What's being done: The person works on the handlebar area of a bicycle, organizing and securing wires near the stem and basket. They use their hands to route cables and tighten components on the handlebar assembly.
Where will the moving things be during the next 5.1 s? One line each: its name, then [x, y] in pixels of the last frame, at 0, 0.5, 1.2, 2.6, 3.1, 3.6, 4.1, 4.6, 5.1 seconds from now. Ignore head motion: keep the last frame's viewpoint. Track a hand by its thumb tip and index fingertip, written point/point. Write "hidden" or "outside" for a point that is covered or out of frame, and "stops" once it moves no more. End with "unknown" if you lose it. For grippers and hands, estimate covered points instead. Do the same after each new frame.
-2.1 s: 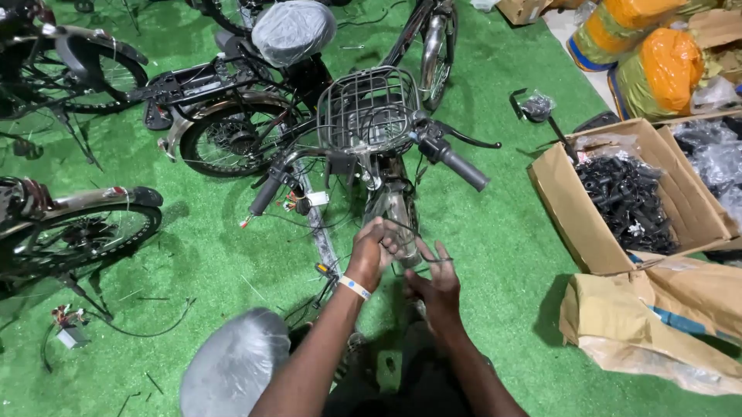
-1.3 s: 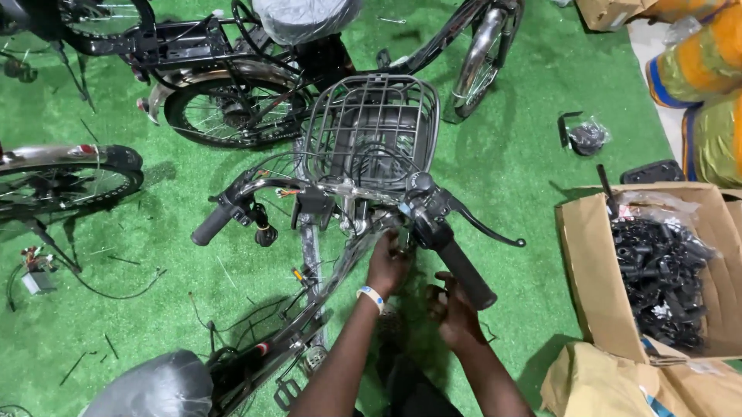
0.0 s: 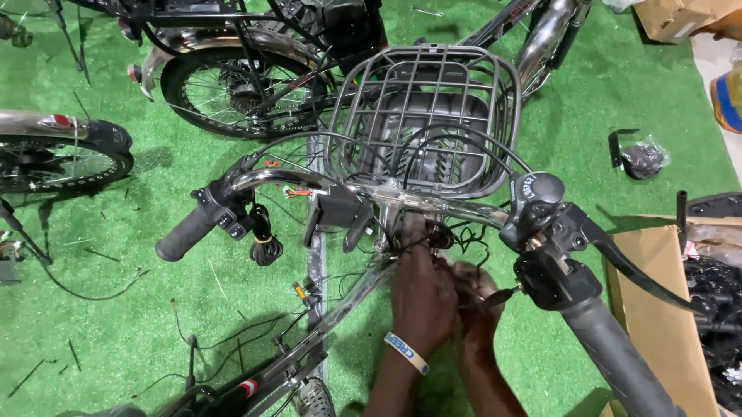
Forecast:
thin black cable with red and white connector: [464, 243] [447, 228] [429, 230] [420, 228] stops
left hand: [437, 274]/[434, 268] [373, 255]/[373, 253] [374, 241]/[376, 234] [382, 232]/[378, 213] [383, 232]/[376, 218] [373, 258]/[368, 244] [382, 241]/[374, 224] [363, 254]/[364, 244] [369, 261]/[369, 257]
right hand: [452, 279]/[460, 269] [437, 220]/[440, 238] [426, 229]/[440, 231] [412, 221]/[408, 217] [410, 225]/[403, 214] [408, 217]/[408, 216] [403, 217]/[399, 216] [412, 213]/[403, 209] [407, 233]/[399, 225]

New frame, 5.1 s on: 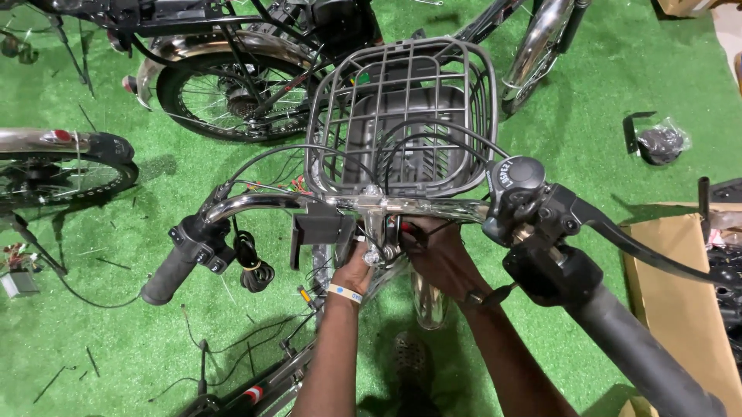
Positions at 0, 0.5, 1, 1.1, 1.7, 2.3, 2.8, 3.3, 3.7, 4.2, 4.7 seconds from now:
thin black cable with red and white connector: [415, 235] [417, 234] [414, 237] [415, 235] [415, 240] [417, 277] [419, 309] [416, 319] [406, 351] [414, 376] [407, 372]
left hand: [367, 265]/[367, 260] [372, 255]/[361, 249] [365, 244]/[367, 230] [359, 249]/[362, 235] [368, 249]/[365, 239] [398, 321]/[398, 315] [391, 305]/[410, 314] [410, 414]/[415, 411] [396, 290]/[411, 294] outside [408, 291]/[408, 283]
right hand: [399, 238]/[390, 230] [417, 235]/[404, 223] [406, 252]/[406, 226] [401, 245]/[402, 226] [404, 254]/[403, 242] [436, 278]/[445, 297] [427, 333]/[438, 316] [414, 294]/[415, 293] outside/[418, 397] [396, 298]/[397, 280] [391, 387]/[400, 396]

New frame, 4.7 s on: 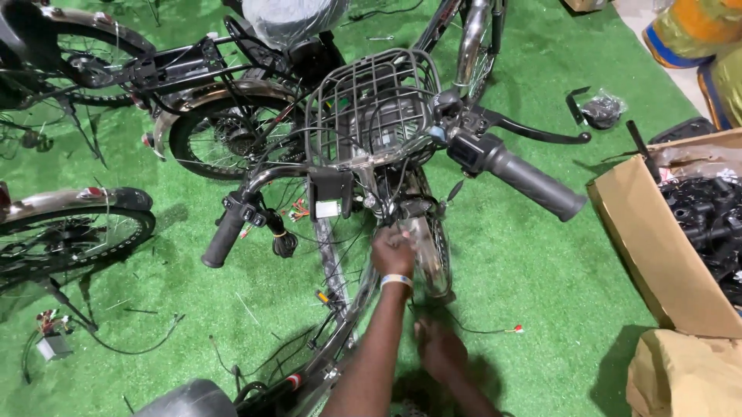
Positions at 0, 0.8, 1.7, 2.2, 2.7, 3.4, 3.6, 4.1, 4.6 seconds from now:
thin black cable with red and white connector: [423, 307] [406, 246] [404, 241] [420, 246] [421, 237] [412, 239] [406, 249] [404, 255] [396, 244]
left hand: [409, 240]/[408, 235] [398, 215]/[384, 198] [369, 163]/[373, 150] [399, 183]/[392, 173] [388, 159]/[384, 155] [401, 166]/[375, 135] [393, 169]/[391, 134] [401, 156]/[392, 131] [380, 104]/[349, 112]
right hand: [412, 321]/[423, 333] [403, 191]/[399, 191] [401, 175]/[404, 178] [416, 257]/[416, 251] [413, 246]/[407, 226] [417, 189]/[411, 184] [417, 222]/[410, 240] [409, 223]/[408, 228] [398, 189]/[397, 177]

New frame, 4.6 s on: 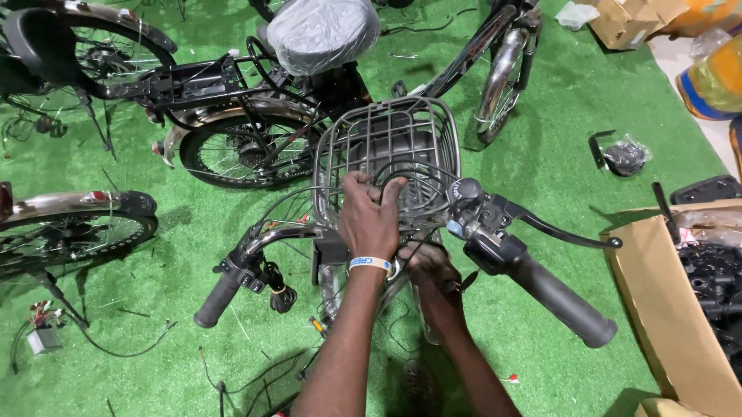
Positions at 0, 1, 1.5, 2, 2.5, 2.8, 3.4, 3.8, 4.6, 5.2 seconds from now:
electric bicycle with chrome handlebar and wire basket: [365, 226] [369, 237] [381, 280] [382, 259] [374, 232] [371, 239] stops
thin black cable with red and white connector: [400, 313] outside stops
long black cable with multicolored connectors: [282, 298] [282, 298] [282, 298] [282, 298] [280, 286] [283, 279] [238, 351] [245, 356] [304, 371] [495, 384]
left hand: [400, 179]/[366, 180] [324, 278]/[307, 251] [335, 319]/[325, 278] [340, 294]/[333, 273] [314, 276]/[285, 277] [307, 268]/[290, 263] [261, 331]/[281, 340] [280, 312]/[288, 328] [308, 286]/[312, 294] [289, 289]/[289, 288]
right hand: [409, 267]/[410, 251] [468, 286]/[499, 208] [433, 392]/[514, 362] [455, 366]/[520, 315] [465, 270]/[496, 199] [468, 260]/[501, 223] [292, 324]/[281, 311] [284, 351]/[290, 341] outside outside

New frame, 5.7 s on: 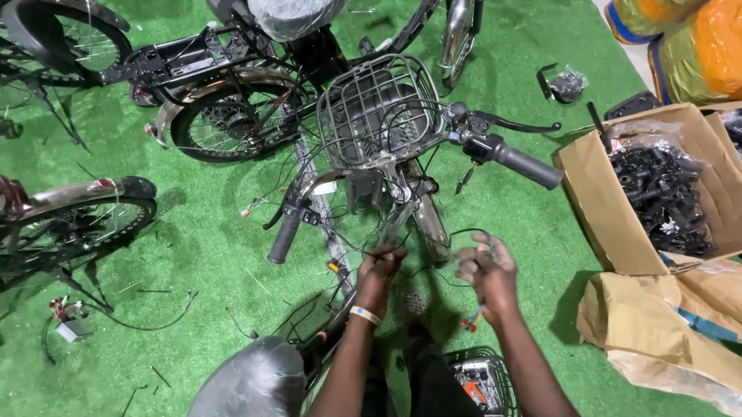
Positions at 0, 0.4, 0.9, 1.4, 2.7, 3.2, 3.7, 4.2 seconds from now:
long black cable with multicolored connectors: [435, 249] [374, 299] [368, 263] [455, 266] [424, 249] [432, 239] [369, 262] [363, 245]
left hand: [392, 255]/[391, 245] [340, 251]/[333, 230] [336, 247]/[332, 232] [257, 269]/[269, 266] [330, 301]/[332, 295] [295, 275]/[302, 299] [319, 281]/[308, 266] [339, 242]/[343, 240]
right hand: [480, 248]/[478, 236] [386, 279]/[374, 281] [386, 220]/[374, 244] [543, 231]/[535, 236] [581, 177]/[590, 160] [613, 196]/[635, 189] [440, 241]/[428, 232] [387, 243]/[390, 242]

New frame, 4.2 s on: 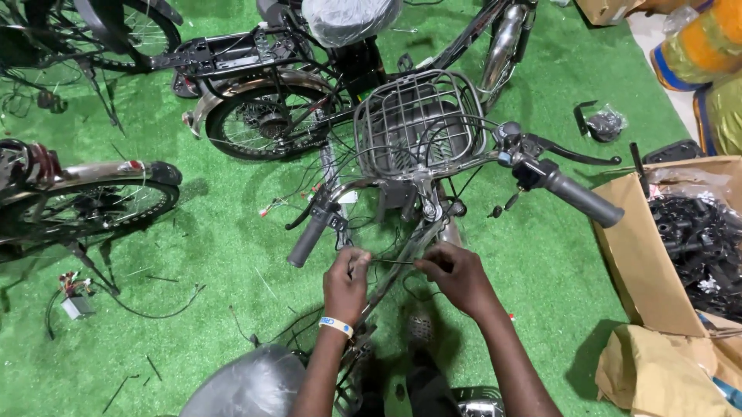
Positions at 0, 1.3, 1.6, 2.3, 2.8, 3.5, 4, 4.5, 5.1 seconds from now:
long black cable with multicolored connectors: [392, 262] [397, 219] [408, 211] [407, 209] [408, 209] [403, 211] [407, 206] [404, 210] [402, 210]
left hand: [365, 255]/[369, 253] [408, 222]/[400, 215] [402, 218]/[393, 210] [400, 213]/[394, 205] [397, 225]/[391, 217] [393, 230]/[387, 223] [408, 208]/[396, 197] [398, 221]/[393, 211] [406, 220]/[398, 209]
right hand: [417, 263]/[420, 263] [425, 191]/[441, 199] [426, 194]/[441, 207] [429, 189]/[443, 202] [431, 194]/[443, 199] [429, 185]/[438, 204] [431, 189]/[448, 205] [424, 203]/[434, 212] [430, 195]/[440, 208]

